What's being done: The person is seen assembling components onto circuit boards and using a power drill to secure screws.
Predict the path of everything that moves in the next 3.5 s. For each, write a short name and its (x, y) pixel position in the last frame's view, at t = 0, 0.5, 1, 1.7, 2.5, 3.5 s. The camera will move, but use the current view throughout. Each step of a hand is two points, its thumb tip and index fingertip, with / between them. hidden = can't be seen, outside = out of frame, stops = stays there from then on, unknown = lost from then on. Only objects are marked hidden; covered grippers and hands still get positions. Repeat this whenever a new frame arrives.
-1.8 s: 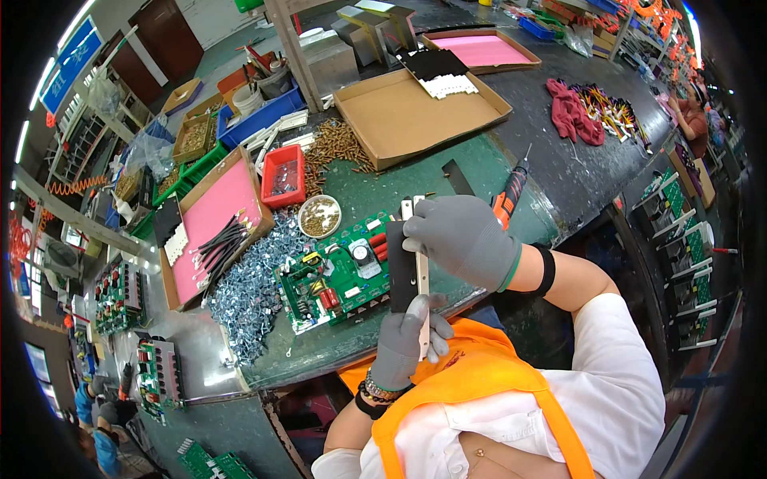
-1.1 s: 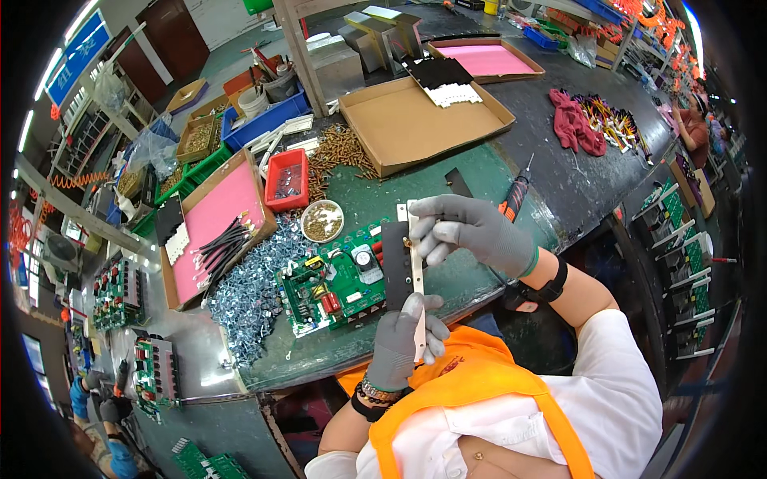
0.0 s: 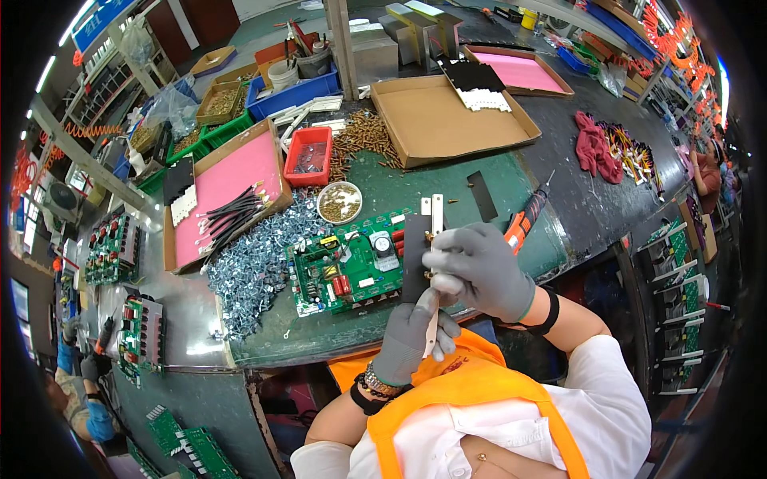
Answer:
white strip with black sheet and brass screws: (419, 261) (423, 260) (417, 263) (307, 246) hidden (200, 179)
white plastic strip with holes: (425, 208) (425, 207) (422, 209) (408, 266) (495, 229) (500, 224)
left hand: (429, 291)/(450, 314) (431, 294)/(450, 304) (423, 301)/(445, 305) (332, 313)/(328, 306) (211, 188)/(208, 195) (182, 234)/(182, 220)
right hand: (434, 284)/(431, 268) (445, 247)/(436, 223) (420, 252)/(422, 262) (408, 234)/(396, 240) (510, 191)/(500, 196) (514, 188)/(502, 190)

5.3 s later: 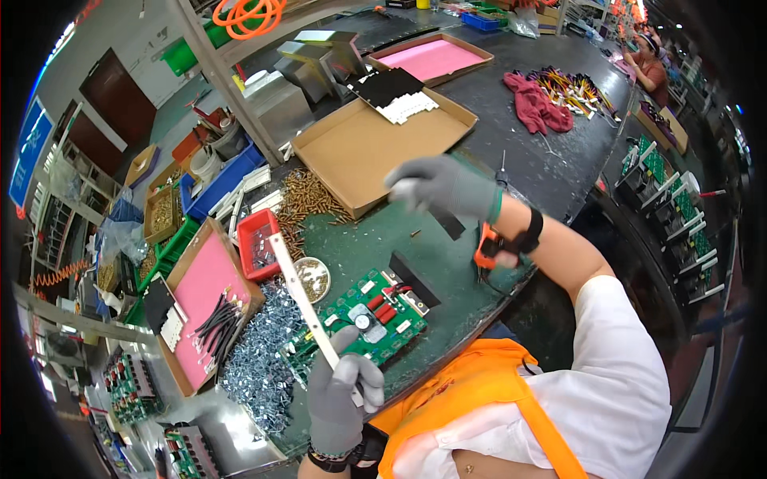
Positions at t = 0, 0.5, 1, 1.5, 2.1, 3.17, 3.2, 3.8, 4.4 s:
white plastic strip with holes: (309, 314) (348, 322) (390, 277) (412, 275) (392, 278) (397, 309) (396, 308) (376, 314) (390, 310)
black insulating sheet: (449, 223) (446, 224) (434, 309) (422, 314) (421, 295) (383, 308) (383, 307) (361, 306) (372, 301)
left hand: (341, 352)/(359, 333) (371, 356)/(386, 331) (443, 317)/(413, 291) (442, 322)/(420, 298) (453, 327)/(392, 289) (405, 339)/(418, 325) (405, 339)/(416, 324) (392, 340)/(416, 342) (405, 333)/(430, 352)
right hand: (397, 195)/(384, 191) (427, 208)/(417, 187) (421, 272)/(396, 249) (428, 294)/(420, 291) (443, 287)/(443, 283) (413, 280)/(412, 271) (413, 280)/(412, 270) (413, 234)/(406, 229) (406, 311)/(402, 306)

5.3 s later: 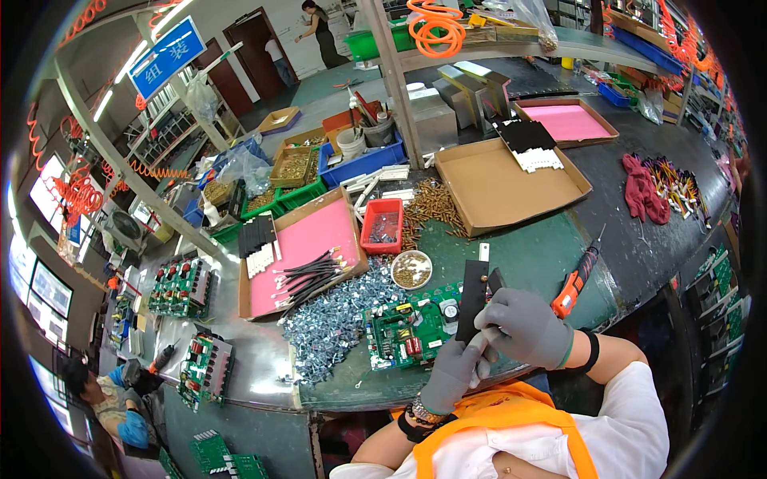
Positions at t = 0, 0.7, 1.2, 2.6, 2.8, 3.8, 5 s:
white plastic strip with holes: (485, 307) (481, 307) (481, 308) (470, 312) (472, 310) (462, 287) (279, 235)
black insulating sheet: (473, 299) (469, 302) (468, 302) (461, 300) (463, 300) (458, 275) (273, 229)
left hand: (484, 333)/(490, 360) (482, 337)/(488, 344) (478, 335)/(490, 354) (469, 337)/(481, 367) (466, 336)/(483, 364) (450, 342)/(438, 321) (287, 254)/(279, 253)
right hand: (490, 329)/(485, 324) (488, 326)/(486, 323) (487, 329)/(487, 322) (488, 315)/(485, 307) (482, 327)/(478, 318) (465, 303)/(456, 288) (538, 340)/(536, 338)

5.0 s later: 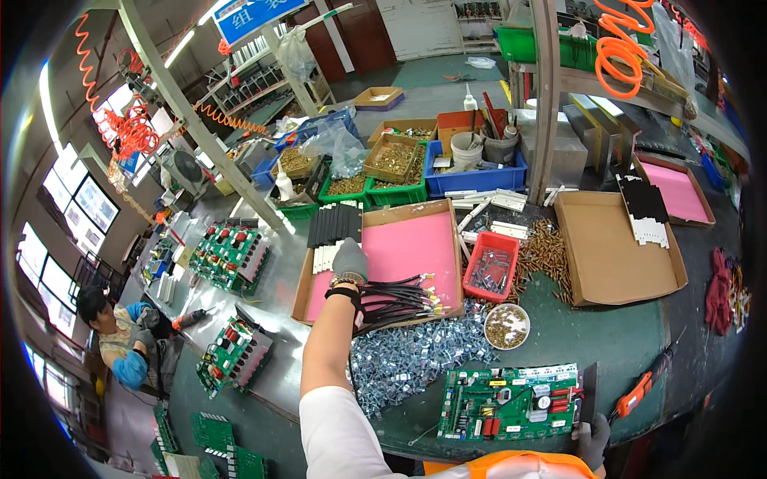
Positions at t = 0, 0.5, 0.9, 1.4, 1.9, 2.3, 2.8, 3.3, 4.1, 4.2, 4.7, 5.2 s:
left hand: (363, 254)/(354, 249) (368, 260)/(360, 247) (352, 253)/(350, 244) (356, 261)/(359, 250) (342, 273)/(347, 259) (383, 227)/(385, 226) (383, 215)/(382, 219) (381, 210)/(379, 212) (495, 252)/(491, 228) (446, 289)/(441, 268) (382, 414)/(361, 398) (381, 411)/(363, 395)
right hand: (584, 421)/(584, 419) (584, 424)/(583, 420) (586, 422)/(584, 420) (585, 420)/(583, 421) (583, 421)/(580, 420) (583, 420)/(579, 421) (581, 431)/(578, 430) (575, 434)/(576, 430) (576, 427)/(573, 425) (579, 426)/(575, 425) (586, 412)/(582, 407) (589, 406)/(586, 402)

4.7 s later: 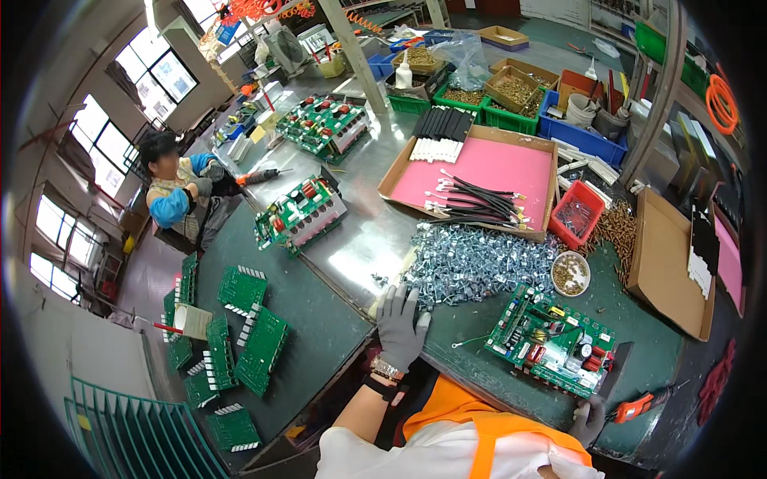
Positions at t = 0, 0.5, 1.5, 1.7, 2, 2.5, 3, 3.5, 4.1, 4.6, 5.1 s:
left hand: (426, 315)/(414, 291) (426, 312)/(416, 290) (418, 309)/(407, 287) (381, 281)/(363, 261) (333, 232)/(314, 206) (328, 219)/(309, 194) (329, 219)/(310, 197) (428, 257)/(410, 214) (563, 369)/(574, 316) (572, 381)/(589, 327) (561, 378)/(576, 328)

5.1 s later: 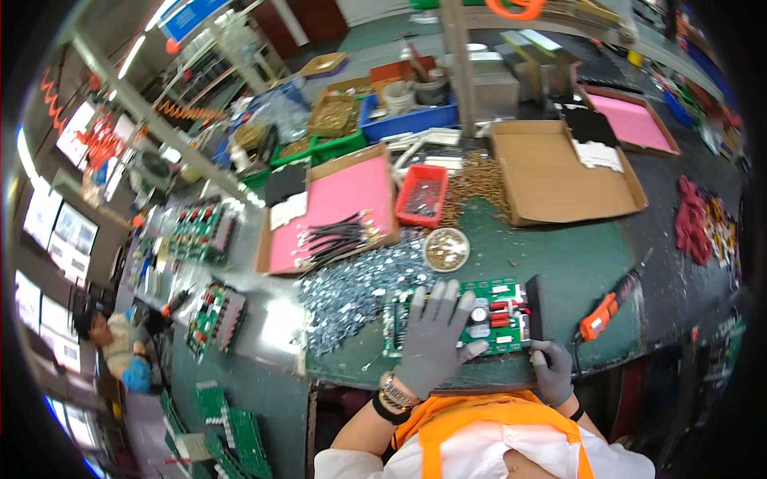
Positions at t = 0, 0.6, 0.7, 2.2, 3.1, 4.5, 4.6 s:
left hand: (485, 344)/(469, 296) (483, 347)/(453, 298) (483, 347)/(453, 299) (454, 349)/(440, 302) (450, 348)/(437, 303) (484, 352)/(466, 308) (482, 358)/(464, 313)
right hand: (537, 353)/(534, 348) (591, 283)/(591, 268) (599, 260)/(600, 240) (579, 185)/(581, 176) (585, 180)/(587, 173) (583, 301)/(579, 284) (577, 312)/(574, 291)

